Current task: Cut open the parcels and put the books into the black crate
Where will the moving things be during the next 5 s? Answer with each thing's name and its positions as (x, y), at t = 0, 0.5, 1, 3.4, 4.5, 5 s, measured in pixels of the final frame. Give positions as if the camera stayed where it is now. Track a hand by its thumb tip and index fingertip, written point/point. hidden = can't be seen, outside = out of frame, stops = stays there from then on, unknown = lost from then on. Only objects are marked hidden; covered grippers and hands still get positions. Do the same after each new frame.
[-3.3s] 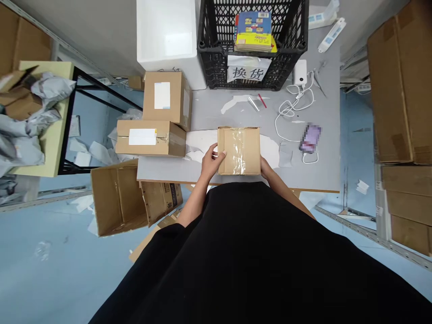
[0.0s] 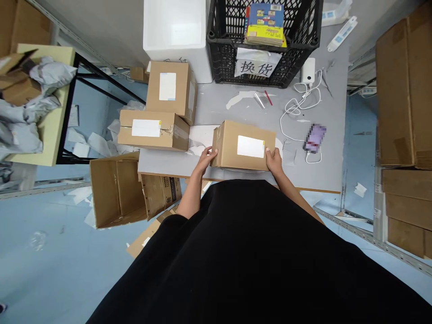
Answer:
red and black utility knife: (278, 176) (278, 176) (278, 176) hidden (284, 164) (240, 148)

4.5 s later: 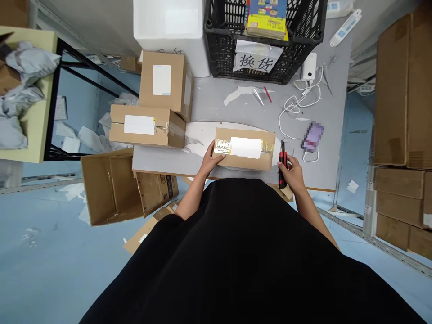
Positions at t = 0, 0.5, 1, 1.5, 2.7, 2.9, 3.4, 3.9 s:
red and black utility knife: (283, 166) (240, 149) (233, 147) (233, 146) (290, 154) (291, 154) (295, 155) hidden
right hand: (278, 163)/(281, 154) (246, 154)/(229, 145) (236, 150)/(222, 143) (235, 150)/(224, 145) (288, 160)/(272, 149) (291, 161)/(275, 151) (294, 162)/(279, 152) unknown

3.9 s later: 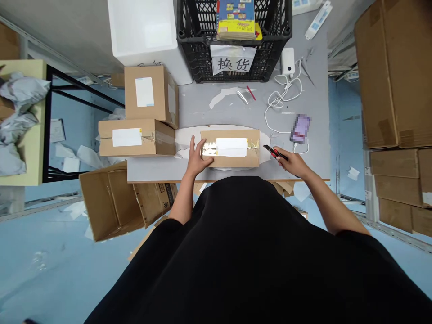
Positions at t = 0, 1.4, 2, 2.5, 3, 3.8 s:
red and black utility knife: hidden (276, 163) (276, 169) (275, 174) (283, 172) (263, 162)

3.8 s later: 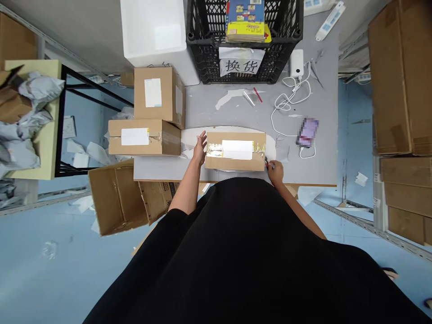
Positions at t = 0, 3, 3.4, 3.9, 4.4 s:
red and black utility knife: (268, 165) (273, 176) (273, 176) (271, 171) (270, 166)
left hand: (198, 135)/(205, 131) (207, 131)/(209, 132) (204, 154)/(208, 152) (204, 157)/(208, 153) (251, 159)/(249, 139)
right hand: (269, 165)/(269, 162) (264, 153)/(257, 150) (265, 135)/(261, 134) (258, 138)/(254, 140) (269, 170)/(274, 163)

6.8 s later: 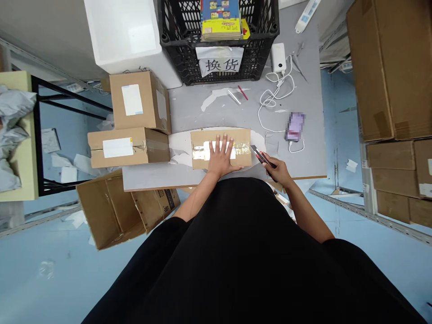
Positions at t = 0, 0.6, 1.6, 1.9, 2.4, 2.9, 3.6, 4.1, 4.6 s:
taped cardboard parcel with white labels: hidden (221, 150) (221, 149) (222, 149) (221, 149) (221, 150) (222, 148) (225, 147) (229, 156)
red and black utility knife: (265, 161) (265, 156) (265, 156) (265, 160) (266, 169) (271, 165) hidden hidden (267, 170)
right hand: (263, 163)/(260, 154) (263, 156)/(262, 145) (261, 156)/(260, 145) (261, 160)/(259, 148) (262, 170)/(260, 159) (269, 166)/(269, 163) (256, 153)/(256, 146) (246, 147)/(241, 149) (254, 145)/(252, 155)

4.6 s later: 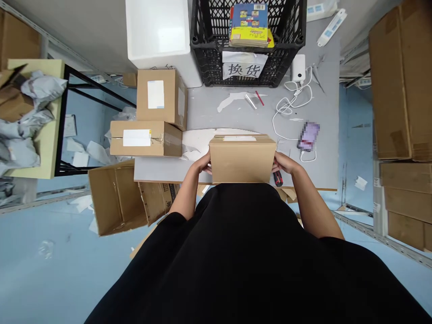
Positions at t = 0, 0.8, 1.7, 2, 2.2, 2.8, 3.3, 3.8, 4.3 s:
red and black utility knife: (277, 176) (277, 176) (277, 176) (277, 176) (277, 176) (275, 172) hidden (155, 181) (197, 164)
left hand: (217, 152)/(220, 158) (216, 162)/(218, 161) (218, 155)/(217, 162) unknown
right hand: (268, 150)/(265, 160) (270, 163)/(263, 162) (269, 153)/(268, 158) (266, 149)/(266, 156) (266, 151)/(266, 158) (270, 171)/(277, 168) (257, 156)/(254, 145) (241, 155)/(226, 148) (237, 156)/(225, 149)

